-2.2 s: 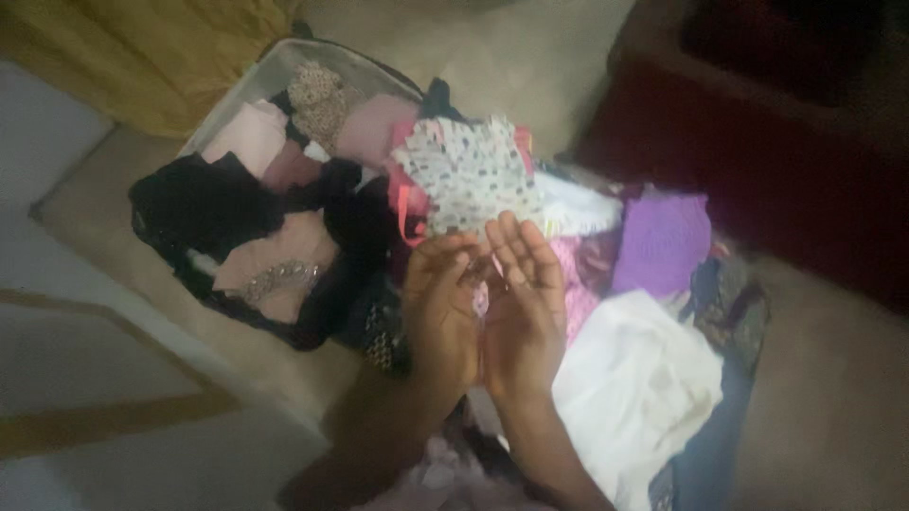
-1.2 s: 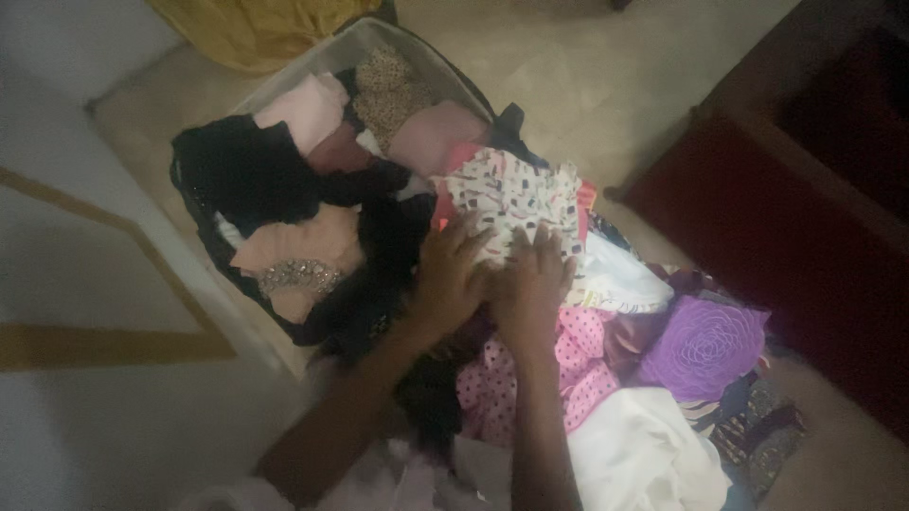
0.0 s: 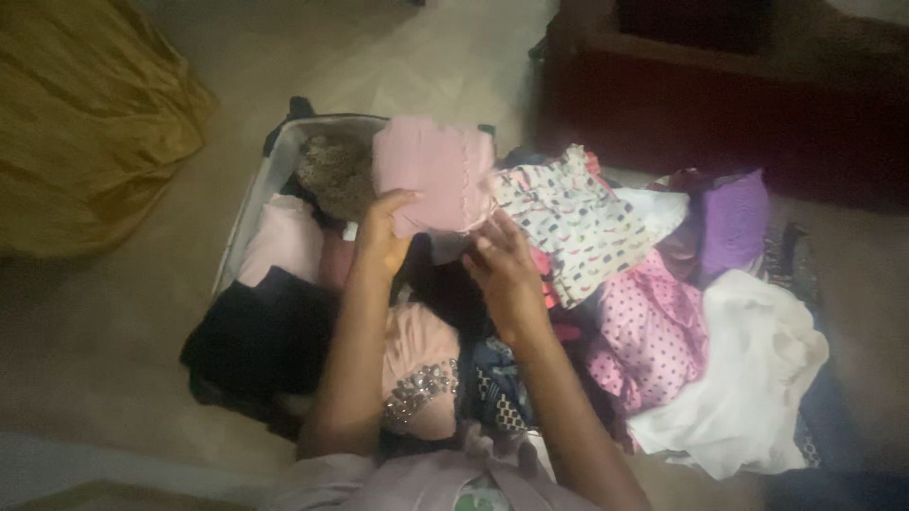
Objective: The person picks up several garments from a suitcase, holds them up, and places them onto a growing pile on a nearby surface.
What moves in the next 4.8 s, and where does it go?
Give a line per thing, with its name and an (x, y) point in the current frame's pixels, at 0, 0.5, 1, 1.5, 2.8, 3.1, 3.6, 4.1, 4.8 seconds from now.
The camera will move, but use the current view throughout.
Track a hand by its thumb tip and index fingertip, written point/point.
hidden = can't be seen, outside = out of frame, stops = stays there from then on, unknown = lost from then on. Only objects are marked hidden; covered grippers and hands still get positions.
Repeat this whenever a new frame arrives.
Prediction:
dusty pink folded garment: (433, 175) (564, 213) (563, 219) (584, 216) stops
small black garment: (438, 281) (438, 281) (438, 281) (421, 271) (426, 254) (442, 267) (550, 336) (526, 364) (499, 355)
left hand: (413, 199)/(420, 188) (548, 241)/(550, 228) (516, 227)/(483, 199) (449, 279)/(380, 245) (410, 282)/(412, 247) (442, 305)/(432, 239) (537, 371)/(537, 306) (527, 339)/(531, 311) (468, 315)/(457, 297)
right hand: (487, 246)/(496, 213) (585, 241)/(612, 228) (573, 242)/(630, 218) (435, 314)/(453, 258) (428, 282)/(433, 260) (461, 286)/(468, 265) (591, 338)/(579, 329) (558, 347)/(556, 352) (523, 332)/(533, 334)

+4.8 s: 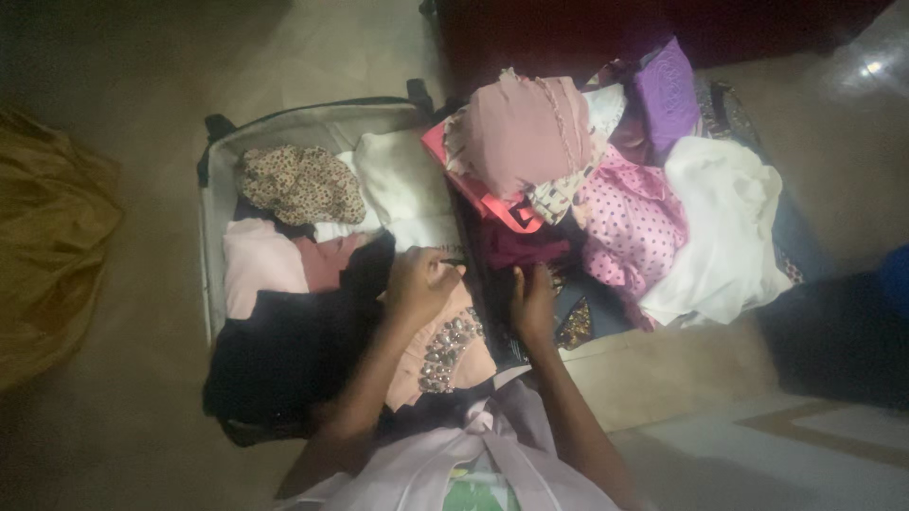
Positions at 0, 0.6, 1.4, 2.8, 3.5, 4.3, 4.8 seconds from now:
peach garment with rhinestones: (440, 341) (441, 337) (506, 264) (691, 167) (669, 214) stops
large black folded garment: (291, 355) (291, 355) (291, 355) (291, 355) (357, 342) (360, 328) (390, 264)
left hand: (461, 269)/(445, 257) (465, 286)/(442, 272) (560, 211)/(532, 195) (641, 244)/(628, 215) (324, 336)/(282, 318) (335, 325)/(283, 300) (329, 306)/(330, 298)
right hand: (518, 270)/(527, 269) (524, 286)/(550, 260) (534, 273)/(524, 250) (657, 161)/(681, 135) (381, 348)/(385, 301) (374, 329)/(377, 286) (441, 256)/(442, 249)

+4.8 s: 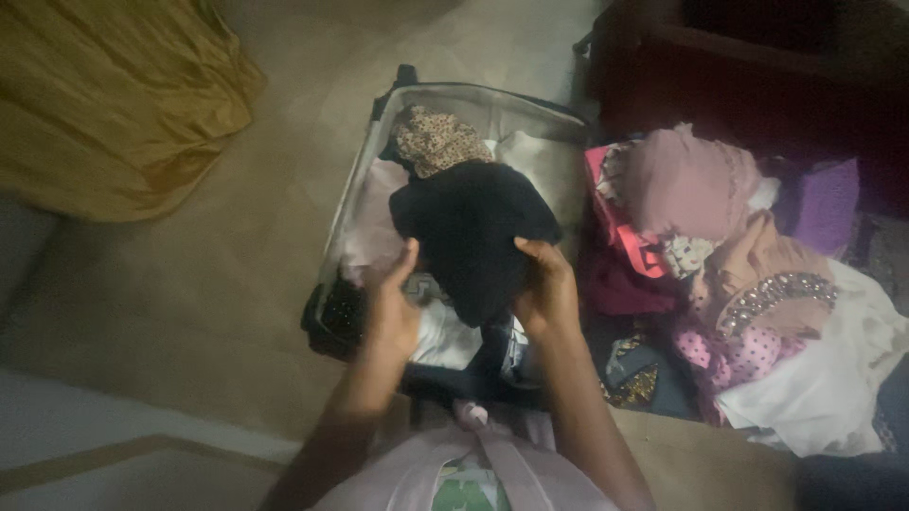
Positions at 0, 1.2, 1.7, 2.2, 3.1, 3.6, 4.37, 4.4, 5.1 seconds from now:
large black folded garment: (476, 234) (661, 178) (658, 181) (674, 175) stops
pale pink folded garment: (372, 220) (372, 220) (372, 220) (372, 220) (400, 239) (435, 237) (716, 225) (736, 225) (758, 255)
left hand: (409, 249)/(401, 246) (659, 150)/(614, 129) (613, 169)/(587, 137) (426, 213)/(413, 201) (413, 252)/(383, 229) (435, 238)/(397, 218) (735, 221)/(697, 152) (755, 222)/(716, 155) (786, 277)/(784, 218)
right hand: (524, 245)/(526, 240) (699, 237)/(715, 219) (651, 246)/(738, 230) (466, 262)/(483, 228) (409, 247)/(422, 240) (449, 231)/(444, 221) (785, 234)/(781, 202) (807, 239)/(801, 207) (806, 249)/(882, 231)

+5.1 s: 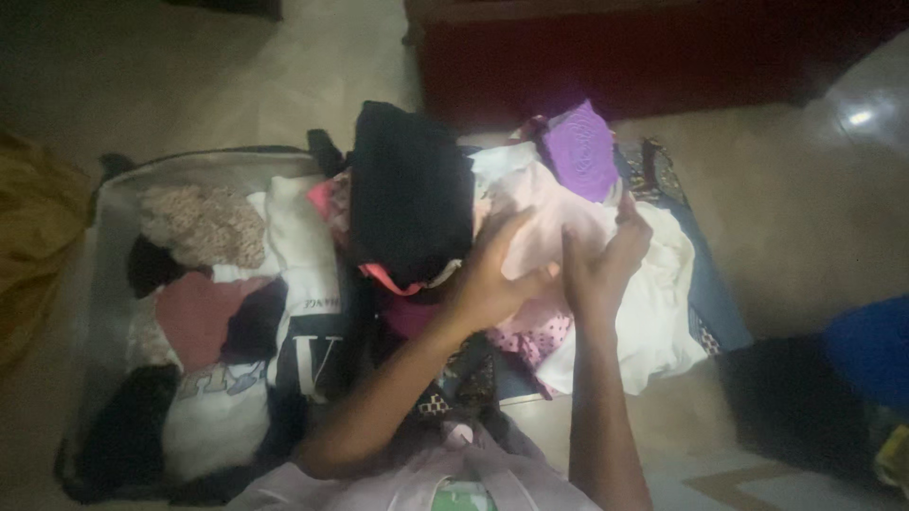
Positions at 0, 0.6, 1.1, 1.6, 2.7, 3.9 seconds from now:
pale pink folded garment: (554, 241) (582, 251) stops
white and navy logo T-shirt: (313, 341) (313, 341) (320, 338) (290, 342) (454, 242) (548, 260)
left hand: (550, 272)/(531, 212) (250, 322)/(245, 296) (259, 370)/(263, 342) (263, 355)/(266, 330) (412, 283)/(421, 224) (341, 270)/(326, 234)
right hand: (569, 234)/(624, 200) (270, 376)/(271, 348) (307, 405)/(291, 324) (268, 367)/(264, 335) (486, 291)/(513, 236) (356, 300)/(363, 262)

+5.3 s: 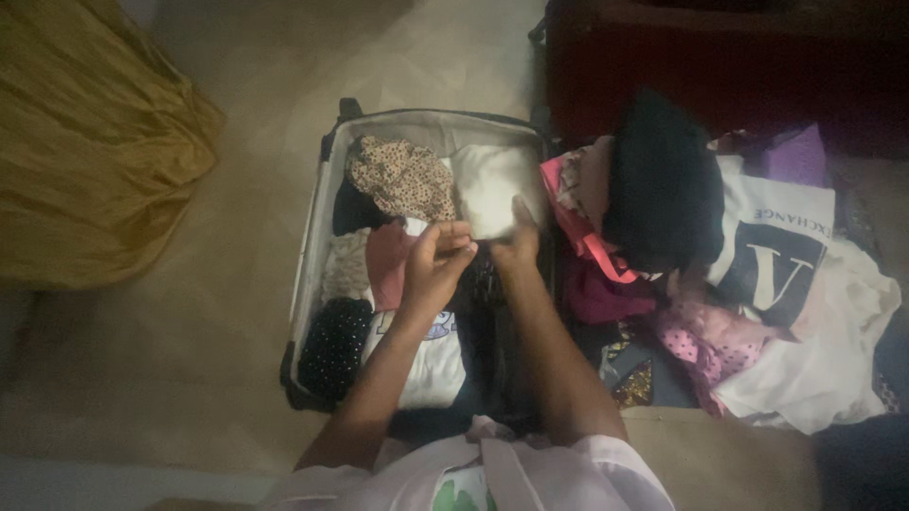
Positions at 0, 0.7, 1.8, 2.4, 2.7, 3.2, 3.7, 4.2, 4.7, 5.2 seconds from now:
cream folded garment: (496, 192) (482, 199) (809, 176) (769, 201) (790, 194) (785, 205) stops
beige polka-dot shorts: (402, 179) (402, 179) (402, 179) (402, 179) (402, 179) (402, 179) (412, 179) (419, 197) (434, 252) (472, 231)
left hand: (474, 248)/(466, 229) (436, 216)/(430, 187) (760, 159)/(713, 124) (735, 219)/(703, 161) (712, 213)/(685, 154) (502, 211)/(484, 183) (430, 234)/(415, 217) (415, 236)/(415, 227) (423, 225)/(437, 219) (465, 207)/(477, 184)
right hand: (519, 199)/(506, 192) (484, 257)/(491, 224) (818, 223)/(794, 195) (775, 224)/(803, 209) (773, 218)/(833, 198) (513, 231)/(518, 217) (445, 216)/(458, 198) (447, 213)/(446, 194) (463, 353)/(456, 316) (469, 276)/(504, 214)

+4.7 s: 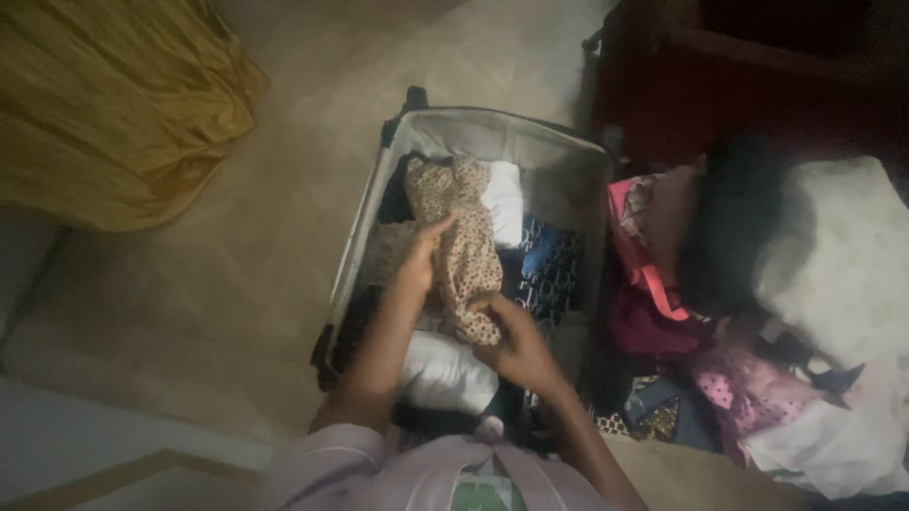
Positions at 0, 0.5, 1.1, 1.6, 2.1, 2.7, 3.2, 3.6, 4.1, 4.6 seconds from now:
beige polka-dot shorts: (459, 244) (501, 227) (550, 218) (568, 160) (567, 25) (491, 294) (473, 274) (475, 277) (507, 280) (712, 222)
left hand: (452, 215)/(466, 212) (499, 202)/(514, 181) (533, 177)/(550, 176) (490, 68)/(481, 35) outside (425, 321)/(428, 308) (438, 258)/(429, 244) (456, 278)/(447, 262) (490, 285)/(509, 259) (677, 200)/(685, 167)
right hand: (472, 350)/(471, 312) (491, 273)/(536, 216) (618, 218)/(624, 178) (646, 106)/(682, 63) (637, 16)/outside (556, 353)/(539, 321) (518, 274)/(530, 251) (493, 281)/(506, 265) (554, 258)/(505, 253) (791, 216)/(742, 187)

